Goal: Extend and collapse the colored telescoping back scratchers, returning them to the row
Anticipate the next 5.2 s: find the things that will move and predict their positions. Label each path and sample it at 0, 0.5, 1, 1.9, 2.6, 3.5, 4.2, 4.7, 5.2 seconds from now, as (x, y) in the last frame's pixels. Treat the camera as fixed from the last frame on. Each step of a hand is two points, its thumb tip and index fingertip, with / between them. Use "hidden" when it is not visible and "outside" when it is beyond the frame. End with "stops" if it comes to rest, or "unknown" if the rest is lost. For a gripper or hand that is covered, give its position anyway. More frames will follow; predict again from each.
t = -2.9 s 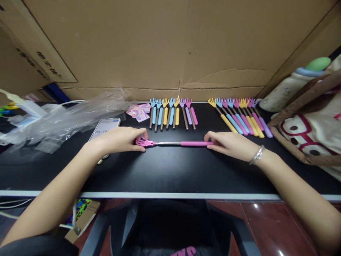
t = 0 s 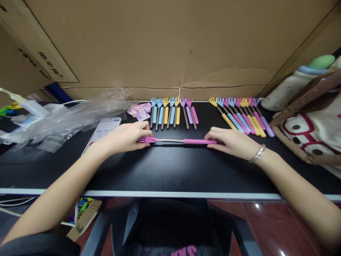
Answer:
pink telescoping back scratcher: (178, 142) (179, 143) (178, 143) (181, 140) (183, 140) (184, 129) (183, 120) (185, 139) (188, 136)
left hand: (149, 142)/(151, 139) (149, 145)/(150, 141) (151, 147)/(154, 140) (159, 141)/(161, 138) (158, 143)/(159, 145) (92, 126)/(97, 135) (86, 119)/(88, 121) (145, 134)/(146, 138) (170, 134)/(163, 136)
right hand: (208, 144)/(208, 143) (208, 144)/(211, 143) (207, 146)/(208, 142) (202, 142)/(193, 137) (201, 140)/(191, 137) (276, 134)/(269, 130) (278, 127)/(272, 124) (214, 138)/(208, 136) (199, 136)/(201, 136)

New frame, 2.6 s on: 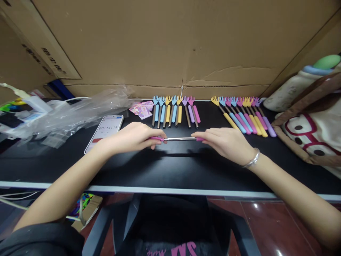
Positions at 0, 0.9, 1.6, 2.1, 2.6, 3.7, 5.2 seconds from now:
pink telescoping back scratcher: (185, 139) (186, 128) (185, 119) (187, 137) (190, 134) (192, 129) (193, 119)
left hand: (160, 141)/(161, 143) (96, 123)/(100, 132) (90, 116)/(91, 118) (147, 132)/(149, 136) (172, 132)/(165, 134) (160, 124)/(154, 129) (119, 117)/(114, 121)
right hand: (203, 139)/(193, 135) (278, 134)/(271, 130) (280, 128)/(274, 125) (216, 137)/(210, 135) (201, 135)/(202, 135) (215, 129)/(216, 132) (254, 123)/(257, 126)

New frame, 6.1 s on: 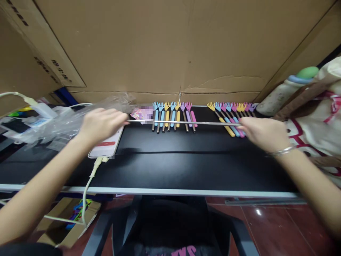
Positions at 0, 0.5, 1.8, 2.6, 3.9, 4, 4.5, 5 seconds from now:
pink telescoping back scratcher: (187, 122) (185, 126) (188, 141) (177, 128) (182, 124) (182, 124) (185, 134) (189, 132)
left hand: (128, 122)/(120, 125) (103, 123)/(97, 125) (172, 137)/(164, 139) (87, 124)/(84, 130) (95, 119)/(93, 125) (96, 120)/(93, 126) (156, 130)/(149, 132) (161, 129)/(152, 131)
right hand: (236, 127)/(243, 130) (261, 132)/(259, 133) (196, 141)/(201, 142) (255, 132)/(255, 133) (261, 128)/(265, 127) (262, 127)/(264, 126) (204, 135)/(210, 137) (205, 134)/(214, 135)

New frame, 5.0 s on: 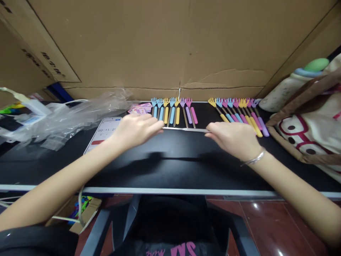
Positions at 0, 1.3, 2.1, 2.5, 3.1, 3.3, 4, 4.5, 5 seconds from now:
pink telescoping back scratcher: (189, 129) (184, 116) (188, 134) (189, 121) (183, 119) (182, 121) (187, 132) (189, 127) (179, 120)
left hand: (159, 126)/(150, 128) (98, 114)/(92, 118) (173, 131)/(167, 133) (136, 117)/(128, 120) (94, 116)/(97, 115) (95, 119)/(98, 117) (169, 130)/(164, 133) (158, 124)/(152, 126) (91, 116)/(88, 121)
right hand: (206, 131)/(215, 132) (270, 123)/(271, 121) (194, 135)/(199, 135) (234, 126)/(238, 125) (266, 126)/(264, 123) (263, 126)/(260, 123) (196, 132)/(200, 134) (211, 129)/(215, 129) (260, 127)/(257, 125)

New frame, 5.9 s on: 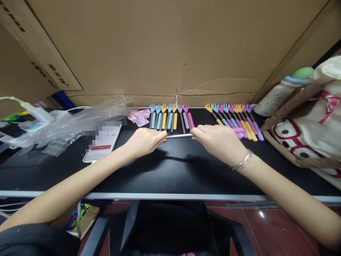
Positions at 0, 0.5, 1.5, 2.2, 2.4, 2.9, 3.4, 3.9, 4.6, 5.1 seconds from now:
pink telescoping back scratcher: (185, 135) (186, 134) (182, 127) (187, 145) (188, 141) (187, 137) (186, 138) (184, 139) (182, 148) (183, 128)
left hand: (164, 137)/(159, 139) (165, 133)/(157, 134) (99, 122)/(97, 123) (166, 143)/(165, 147) (172, 139)/(166, 142) (163, 136)/(158, 137) (163, 136)/(158, 137) (158, 142)/(159, 137) (161, 148)/(160, 148) (126, 128)/(118, 130)
right hand: (194, 134)/(197, 136) (198, 135)/(201, 137) (259, 135)/(256, 134) (194, 145)/(197, 148) (193, 142)/(197, 145) (202, 141)/(207, 140) (200, 141)/(205, 140) (204, 142)/(203, 140) (192, 151)/(189, 147) (232, 132)/(231, 129)

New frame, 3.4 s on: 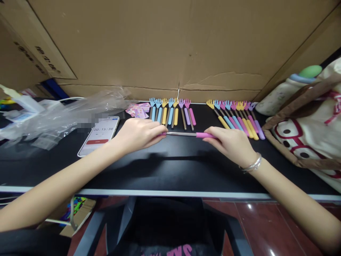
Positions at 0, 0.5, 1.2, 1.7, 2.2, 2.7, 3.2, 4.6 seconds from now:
pink telescoping back scratcher: (188, 134) (186, 136) (183, 145) (185, 124) (184, 120) (185, 129) (190, 123) (194, 126)
left hand: (164, 132)/(159, 133) (159, 137)/(160, 133) (161, 144)/(160, 144) (125, 121)/(116, 124) (93, 114)/(91, 117) (162, 122)/(157, 129) (146, 118)/(139, 122) (159, 121)/(153, 124)
right hand: (203, 138)/(206, 138) (206, 140)/(204, 137) (193, 148)/(190, 144) (236, 130)/(234, 127) (266, 129)/(266, 128) (193, 132)/(197, 134) (225, 126)/(227, 127) (218, 128)/(221, 129)

